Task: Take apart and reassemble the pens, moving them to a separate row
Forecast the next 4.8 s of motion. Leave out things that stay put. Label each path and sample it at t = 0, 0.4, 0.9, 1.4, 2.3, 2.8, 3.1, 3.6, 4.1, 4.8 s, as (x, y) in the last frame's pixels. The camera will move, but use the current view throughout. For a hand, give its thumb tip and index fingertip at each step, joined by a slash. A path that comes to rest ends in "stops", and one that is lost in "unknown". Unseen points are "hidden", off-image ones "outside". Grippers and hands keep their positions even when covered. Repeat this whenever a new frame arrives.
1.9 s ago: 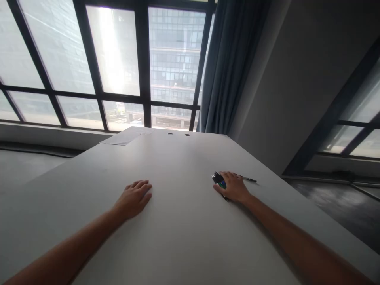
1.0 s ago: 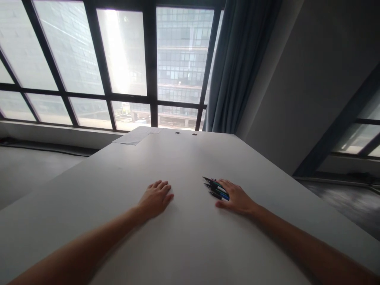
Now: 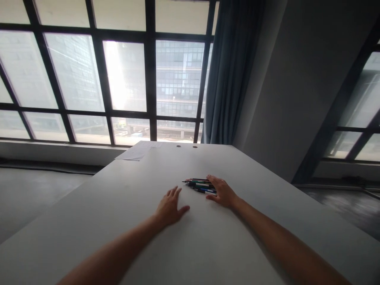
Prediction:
white pen with black grip: hidden hidden hidden hidden hidden hidden hidden (202, 193) (205, 200) (210, 205)
left hand: (189, 206)/(182, 188) (194, 173)/(189, 173) (203, 190)/(199, 179) (201, 186)/(201, 178) (203, 189)/(202, 180) (201, 185)/(198, 175) (196, 187)/(190, 176) (192, 195)/(192, 187) (191, 198)/(192, 198) (214, 217)/(216, 209)
right hand: (205, 196)/(205, 177) (202, 192)/(205, 175) (202, 189)/(202, 179) (204, 183)/(202, 178) (202, 193)/(201, 178) (203, 185)/(203, 175) (207, 188)/(206, 179) (214, 199)/(211, 190) (218, 201)/(214, 197) (213, 209)/(212, 205)

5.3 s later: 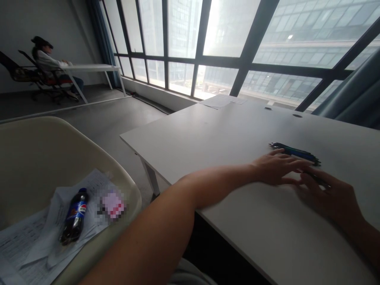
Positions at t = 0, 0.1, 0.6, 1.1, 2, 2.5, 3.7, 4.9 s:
white pen with black grip: (315, 179) (310, 181) (303, 164) (293, 163) (294, 157) (296, 156) (299, 156) (295, 155)
left hand: (298, 180)/(309, 164) (295, 174)/(300, 166) (288, 161)/(300, 158) (291, 161)/(287, 158) (287, 157)/(292, 158) (281, 155)/(278, 155) (288, 152)/(289, 152) (285, 151)/(281, 151)
right hand: (300, 177)/(299, 169) (299, 176)/(299, 170) (310, 164)/(307, 174) (301, 168)/(300, 171) (309, 165)/(302, 161) (323, 163)/(317, 158) (314, 165)/(309, 162) (312, 164)/(305, 160)

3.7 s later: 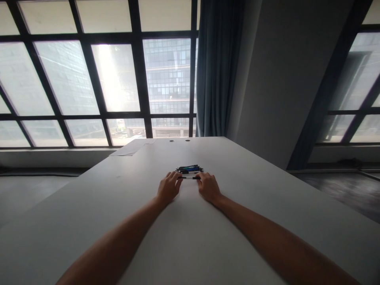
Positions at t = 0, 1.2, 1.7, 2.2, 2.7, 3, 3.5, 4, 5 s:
left hand: (181, 180)/(182, 179) (181, 180)/(180, 180) (185, 184)/(187, 182) (184, 185)/(187, 185) (182, 186)/(185, 185) stops
right hand: (199, 180)/(196, 178) (197, 180)/(194, 179) (194, 178)/(192, 182) (192, 181)/(192, 187) (193, 182)/(192, 187) (193, 182)/(191, 184) (192, 182)/(190, 182) (192, 183)/(191, 183) (192, 182)/(192, 185)

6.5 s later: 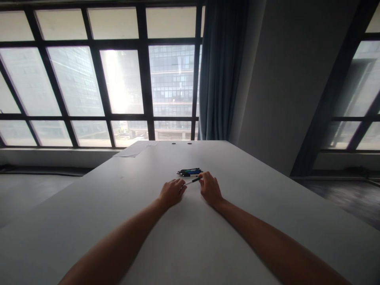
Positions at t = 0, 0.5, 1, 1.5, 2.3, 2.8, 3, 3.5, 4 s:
white pen with black grip: (190, 183) (190, 182) (187, 184) (186, 186) (186, 188) (186, 186) (185, 187) (177, 188) (177, 187)
right hand: (202, 179)/(199, 177) (202, 179)/(199, 178) (194, 180)/(196, 188) (193, 185)/(192, 189) (193, 188)/(191, 190) (192, 185)/(192, 188) (190, 188)/(191, 185) (192, 183)/(193, 187) (192, 186)/(192, 184)

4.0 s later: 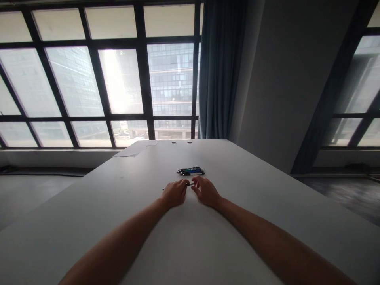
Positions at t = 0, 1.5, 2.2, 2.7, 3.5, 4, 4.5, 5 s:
small pen tip cone: hidden (193, 186) (205, 179) (205, 181) hidden hidden hidden hidden
left hand: (186, 188)/(190, 184) (189, 187)/(182, 190) (188, 187)/(183, 191) (188, 188)/(182, 191) (187, 188)/(188, 189) (186, 188)/(187, 189) (188, 187)/(190, 187) (186, 189)/(192, 184)
right hand: (192, 185)/(192, 183) (194, 188)/(191, 187) (205, 179)/(202, 180) (207, 177)/(203, 177) (194, 185)/(191, 187) stops

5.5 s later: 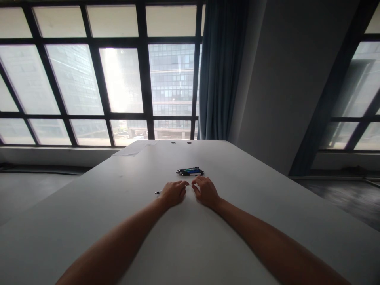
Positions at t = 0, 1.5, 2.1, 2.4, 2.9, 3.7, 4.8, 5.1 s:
right hand: (194, 186)/(193, 185) (192, 189)/(189, 188) (192, 189)/(191, 190) (192, 188)/(191, 189) (192, 187)/(190, 187) (201, 182)/(200, 183) (208, 184)/(206, 184) (200, 183)/(199, 184)

